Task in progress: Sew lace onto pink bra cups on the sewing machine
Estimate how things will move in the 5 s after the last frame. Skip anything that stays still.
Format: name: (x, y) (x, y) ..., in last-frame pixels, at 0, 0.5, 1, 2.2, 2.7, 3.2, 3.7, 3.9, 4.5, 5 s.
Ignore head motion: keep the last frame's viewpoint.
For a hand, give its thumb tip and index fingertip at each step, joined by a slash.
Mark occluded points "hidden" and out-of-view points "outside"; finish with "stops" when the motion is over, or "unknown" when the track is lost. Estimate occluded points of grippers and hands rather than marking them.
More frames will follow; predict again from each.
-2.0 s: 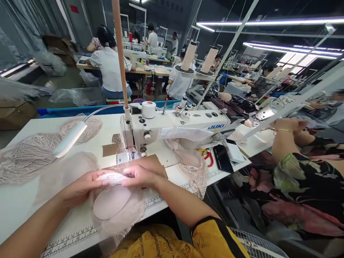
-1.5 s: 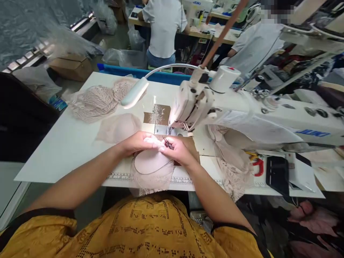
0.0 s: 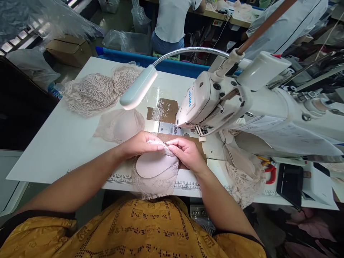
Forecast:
pink lace bra cup: (156, 172) (157, 175) (157, 177) (176, 182) stops
pink lace bra cup: (121, 125) (121, 125) (121, 125) (131, 164) (133, 163) (135, 164) (138, 163) (129, 158) (136, 162) (135, 163)
black thread snips: (167, 145) (163, 148) (174, 138) (161, 140) (160, 140) (160, 142) (161, 144) (159, 139) (165, 137) (155, 141)
left hand: (165, 149)/(166, 149) (164, 153)/(164, 155) (157, 156)/(159, 149) (152, 148)/(156, 140) (155, 145)/(154, 148) (156, 148)/(153, 151) (135, 150)/(135, 148) (139, 138)/(139, 139) (154, 146)/(156, 145) (156, 145)/(156, 147)
right hand: (168, 146)/(165, 145) (164, 152)/(160, 147) (172, 142)/(170, 139) (153, 142)/(155, 146) (160, 143)/(157, 139) (157, 143)/(157, 143) (154, 149)/(159, 153) (155, 142)/(158, 149) (159, 138)/(157, 138) (155, 144)/(155, 142)

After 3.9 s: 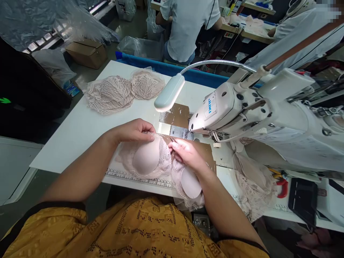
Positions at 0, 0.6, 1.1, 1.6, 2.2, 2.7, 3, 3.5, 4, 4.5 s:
pink lace bra cup: (190, 184) (190, 184) (190, 184) (190, 184) (190, 184) (190, 184) (190, 184) (191, 186) (134, 84) (146, 83)
pink lace bra cup: (146, 157) (152, 162) (152, 163) (153, 168) (154, 163) (153, 162) (152, 163) (148, 171) (106, 93) (105, 91)
black thread snips: (173, 141) (179, 139) (169, 143) (174, 146) (181, 138) (173, 143) (171, 143) (208, 170) (153, 94) (187, 148)
left hand: (155, 139)/(154, 140) (169, 147)/(169, 147) (170, 147)/(170, 149) (167, 154)/(165, 151) (168, 148)/(168, 149) (169, 145)/(171, 148) (169, 146)/(169, 149) (155, 157)/(153, 159) (88, 76)/(93, 71) (122, 108)/(118, 89)
right hand: (170, 144)/(171, 151) (174, 141)/(171, 140) (170, 146)/(169, 144) (168, 145)/(175, 153) (178, 138)/(177, 142) (172, 146)/(167, 141) (173, 143)/(170, 143) (200, 167)/(203, 173) (146, 95)/(141, 86) (190, 151)/(179, 145)

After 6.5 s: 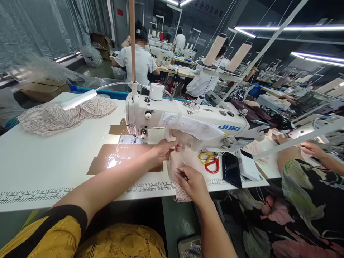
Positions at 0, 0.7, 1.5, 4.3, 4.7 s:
black thread snips: (183, 175) (180, 153) (114, 164) (172, 159) (172, 159)
pink lace bra cup: (180, 168) (137, 206) (52, 194) hidden (80, 226)
pink lace bra cup: (185, 147) (155, 161) (54, 149) hidden (34, 158)
left hand: (183, 142)/(181, 143) (153, 174)/(153, 187) (59, 183)/(84, 159) unknown
right hand: (179, 173)/(178, 175) (179, 154)/(175, 150) (97, 169)/(99, 165) unknown

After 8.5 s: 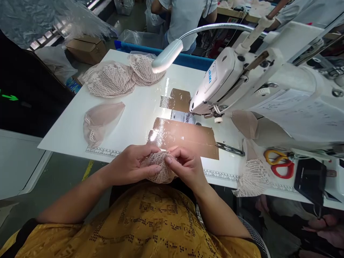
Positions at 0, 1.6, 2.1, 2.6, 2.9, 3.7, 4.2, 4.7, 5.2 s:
pink lace bra cup: (160, 166) (173, 161) (171, 108) (184, 123) (183, 115) (182, 105) (173, 108) (130, 116) (130, 116)
pink lace bra cup: (102, 123) (102, 123) (102, 123) (102, 123) (102, 123) (102, 123) (102, 123) (101, 121) (152, 137)
left hand: (157, 168)/(164, 155) (176, 152)/(169, 156) (177, 124)/(173, 128) (187, 130)/(186, 131) (186, 127)/(188, 124) (184, 125)/(188, 117) (182, 126)/(184, 113) (102, 109)/(100, 108) (138, 145)/(139, 138)
right hand: (166, 159)/(168, 163) (175, 147)/(177, 153) (201, 132)/(195, 131) (191, 134)/(184, 134) (192, 131)/(185, 128) (193, 131)/(184, 124) (192, 130)/(186, 124) (190, 130)/(186, 126) (154, 142)/(152, 129)

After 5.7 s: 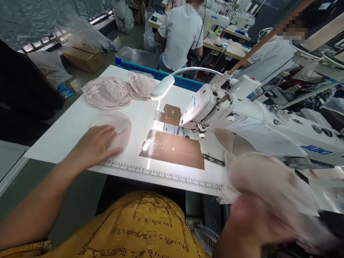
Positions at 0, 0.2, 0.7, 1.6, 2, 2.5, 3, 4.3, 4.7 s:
pink lace bra cup: (150, 161) (152, 165) (160, 171) (153, 163) (154, 164) (156, 163) (158, 154) (145, 140) (161, 135)
left hand: (125, 150)/(125, 135) (149, 184)/(163, 160) (156, 176)/(170, 154) (143, 145)/(147, 146) (134, 143)/(147, 147) (154, 173)/(162, 144) (161, 152)/(158, 151) (140, 119)/(137, 121) (180, 142)/(175, 146)

